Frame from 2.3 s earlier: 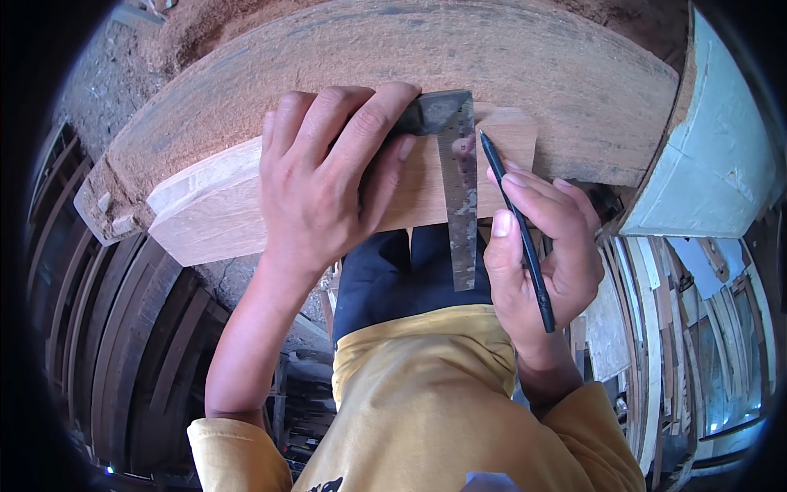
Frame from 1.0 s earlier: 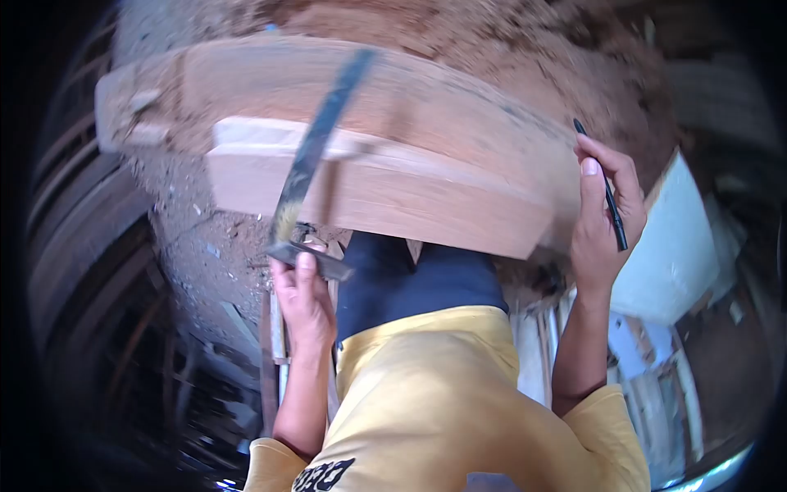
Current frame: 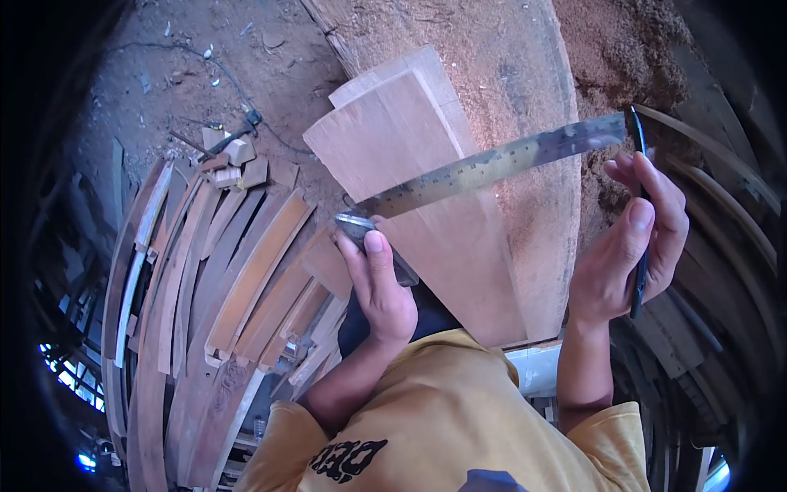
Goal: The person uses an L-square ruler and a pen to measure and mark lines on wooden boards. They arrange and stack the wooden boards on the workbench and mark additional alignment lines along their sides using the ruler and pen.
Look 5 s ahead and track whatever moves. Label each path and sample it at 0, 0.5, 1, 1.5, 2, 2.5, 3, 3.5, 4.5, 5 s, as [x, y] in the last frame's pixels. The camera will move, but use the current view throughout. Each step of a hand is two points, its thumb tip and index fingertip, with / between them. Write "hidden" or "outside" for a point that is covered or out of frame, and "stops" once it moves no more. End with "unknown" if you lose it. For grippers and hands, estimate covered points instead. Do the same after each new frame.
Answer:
metal L-square ruler: [473, 172] [460, 164] [459, 165] [426, 179] [412, 185] [446, 170] [451, 157] [449, 155] [416, 170] [444, 161]
black pen: [643, 209] [618, 222] [613, 215] [532, 177] [511, 181] [593, 168] [638, 161] [634, 165] [531, 166] [616, 151]
left hand: [365, 239]/[346, 204] [357, 229]/[353, 197] [360, 228]/[356, 193] [363, 226]/[353, 197] [366, 226]/[353, 200] [367, 224]/[360, 201] [355, 221]/[354, 193] [355, 220]/[346, 187] [358, 217]/[358, 188] [359, 218]/[358, 191]
right hand: [646, 207]/[645, 158] [593, 190]/[600, 147] [578, 185]/[584, 141] [431, 173]/[435, 158] [414, 184]/[421, 169] [490, 138]/[497, 126] [555, 137]/[553, 114] [546, 144]/[545, 119] [419, 160]/[430, 145] [484, 121]/[497, 113]

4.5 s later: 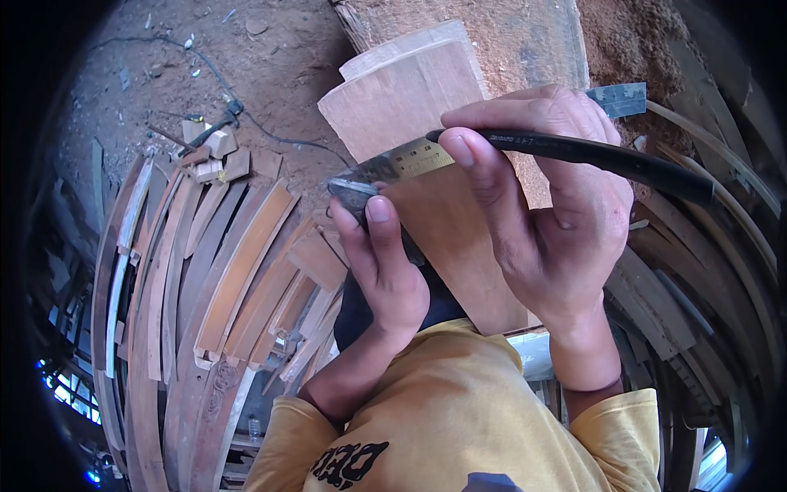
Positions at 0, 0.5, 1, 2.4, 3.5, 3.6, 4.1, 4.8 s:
metal L-square ruler: [428, 153] [458, 143] [447, 147] [476, 369] [451, 340] [449, 337] [446, 327] [445, 328]
black pen: [578, 151] [660, 144] [616, 145] [437, 400] [418, 380] stops
wooden board with tenon ends: [440, 187] [440, 187] [440, 187] [511, 310] [495, 323] [494, 324] [497, 324] [495, 318]
left hand: [368, 203]/[361, 173] [369, 204]/[362, 175] [369, 203]/[361, 175] [492, 310]/[547, 316] [501, 330]/[518, 331] [500, 329]/[516, 332] [499, 330]/[514, 334] [495, 326]/[510, 326]
right hand: [457, 138]/[470, 123] [528, 101]/[542, 94] [489, 120]/[501, 110] [455, 386]/[450, 386] [437, 359]/[430, 358] [434, 356]/[427, 356] [430, 351]/[421, 350] [430, 350]/[422, 351]

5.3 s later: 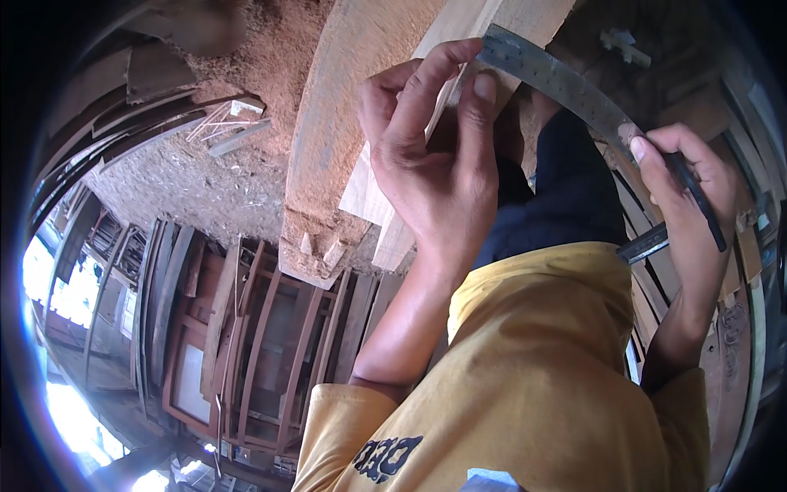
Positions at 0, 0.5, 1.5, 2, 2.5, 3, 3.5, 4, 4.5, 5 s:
metal L-square ruler: [590, 103] [590, 102] [591, 101] [697, 103] [695, 139] [682, 102] [664, 72] [669, 168] [556, 256] [592, 243]
black pen: [696, 194] [700, 195] [706, 203] [738, 208] [716, 210] hidden hidden hidden hidden hidden
wooden board with tenon ends: [453, 105] [454, 103] [462, 96] [462, 59] [446, 68] [332, 255] [321, 298] [310, 278] [300, 287] [315, 278]
wooden board with tenon ends: [364, 187] [364, 187] [364, 187] hidden hidden hidden [312, 274] [323, 263] [302, 271] [326, 263]
left hand: [484, 83]/[467, 51] [484, 82]/[471, 52] [515, 104]/[468, 52] [475, 130]/[396, 29] [458, 135]/[384, 45] [379, 262]/[282, 248] [330, 286]/[301, 302] [319, 264]/[296, 282] [333, 256]/[299, 267] [315, 265]/[287, 280]
right hand: [638, 141]/[644, 153] [637, 143]/[645, 157] [652, 144]/[658, 156] [714, 148]/[709, 158] [706, 175]/[704, 185] [691, 119]/[689, 123] [678, 91]/[679, 97] [678, 182]/[677, 190] [551, 267]/[550, 269] [585, 255]/[578, 256]

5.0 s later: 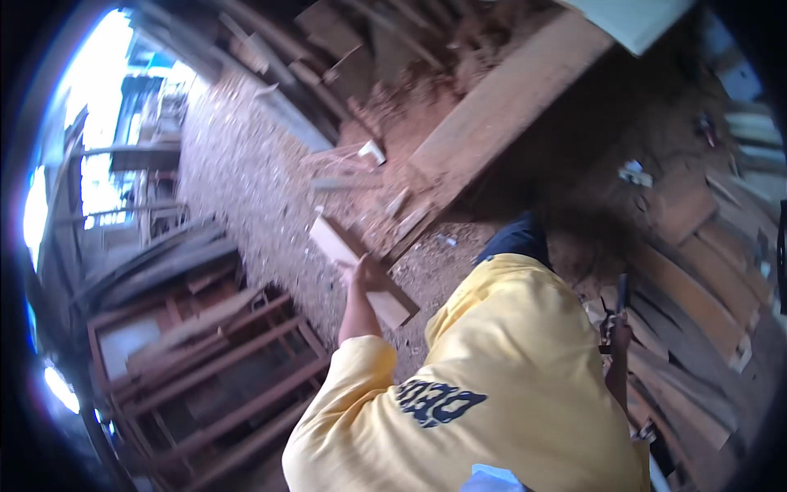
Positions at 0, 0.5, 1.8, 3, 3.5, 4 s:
metal L-square ruler: [621, 301] [631, 267] [611, 264] [665, 78] [626, 8] [615, 4]
wooden board with tenon ends: [357, 273] [359, 273] [346, 260] hidden hidden hidden
wooden board with tenon ends: [374, 268] [373, 265] [361, 253] hidden hidden hidden
short light wooden plank: [680, 214] [680, 214] [680, 214] [680, 214] [696, 221] [696, 214]
left hand: [369, 255]/[330, 261] [349, 270]/[350, 284] [372, 270]/[343, 276] [640, 79]/[649, 73] [623, 22]/[608, 8] [615, 15]/[596, 4]
right hand: [615, 315]/[609, 321] [633, 278]/[627, 289] [612, 279]/[610, 284] [705, 115]/[692, 109] [693, 220]/[698, 230] [693, 212]/[697, 223]

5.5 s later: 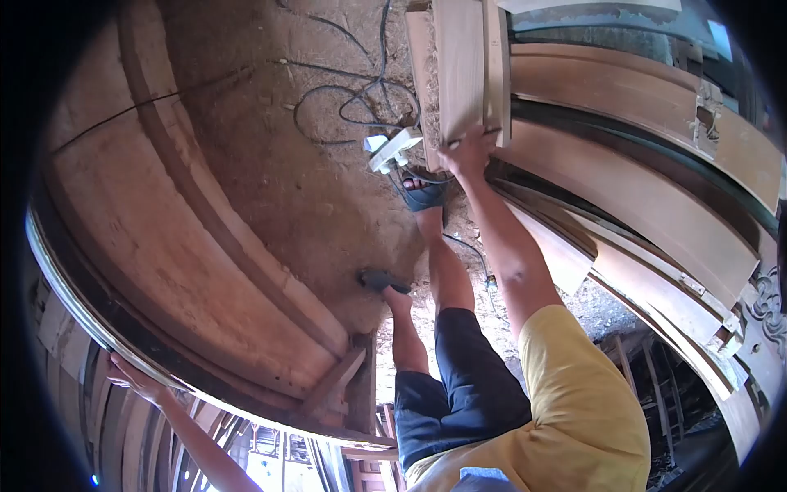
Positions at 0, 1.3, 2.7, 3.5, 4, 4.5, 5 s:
black pen: hidden hidden [493, 119] [536, 150] [465, 110] [451, 213] [413, 407]
plain reddish wooden board: [461, 68] [465, 226] [263, 425] [268, 428] [268, 430] [258, 408] [276, 438]
smooth brown wooden board: [457, 71] [457, 71] [457, 71] [457, 71] [456, 55] [543, 172] [424, 444]
short light wooden plank: [497, 71] [497, 71] [486, 63] [508, 106] [487, 140] stops
left hand: [114, 356]/[110, 352] [115, 341]/[106, 341] [293, 432]/[267, 437] [293, 433]/[272, 436] [294, 434]/[269, 437] [294, 430]/[264, 429] [300, 445]/[272, 453]
right hand: [440, 146]/[486, 127] [483, 303]/[489, 285] [483, 122]/[509, 110] [525, 141]/[542, 141] [438, 116]/[482, 103] [609, 198]/[541, 197] [480, 475]/[509, 445]

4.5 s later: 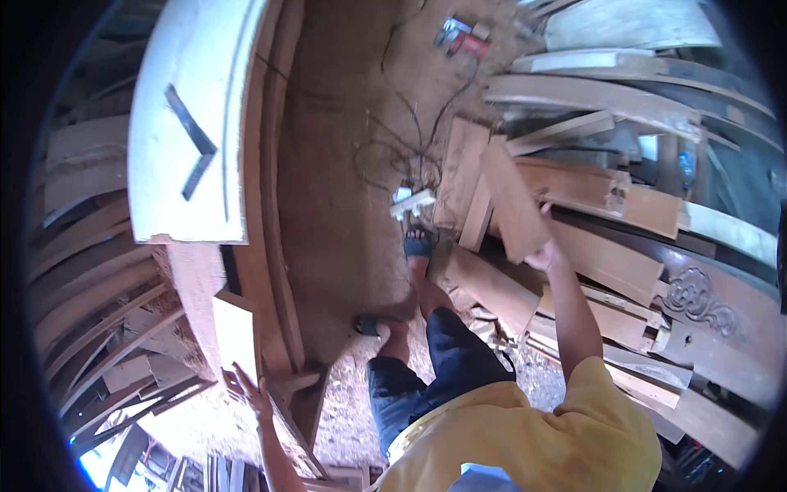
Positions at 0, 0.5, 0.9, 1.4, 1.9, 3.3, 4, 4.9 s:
black pen: [454, 232] [422, 319] [369, 446] [215, 352] [214, 350] [216, 329] stops
plain reddish wooden board: [236, 341] [244, 370] [243, 429] [246, 421] [244, 405] [254, 390] hidden [266, 393]
smooth brown wooden board: [514, 199] [437, 324] [265, 395] [228, 375] [226, 390] [233, 371] [239, 370] [248, 394]
left hand: [263, 376]/[231, 365] [271, 383]/[240, 377] [276, 450]/[251, 452] [276, 442]/[244, 451] [249, 419]/[212, 424] [258, 413]/[219, 407] [267, 416]/[229, 406] [277, 440]/[281, 434]
right hand: [544, 206]/[512, 213] [471, 386]/[493, 359] [369, 451]/[339, 434] [254, 363]/[203, 355] [242, 353]/[207, 365] [257, 339]/[205, 331] [251, 334]/[206, 329] [221, 344]/[220, 326]

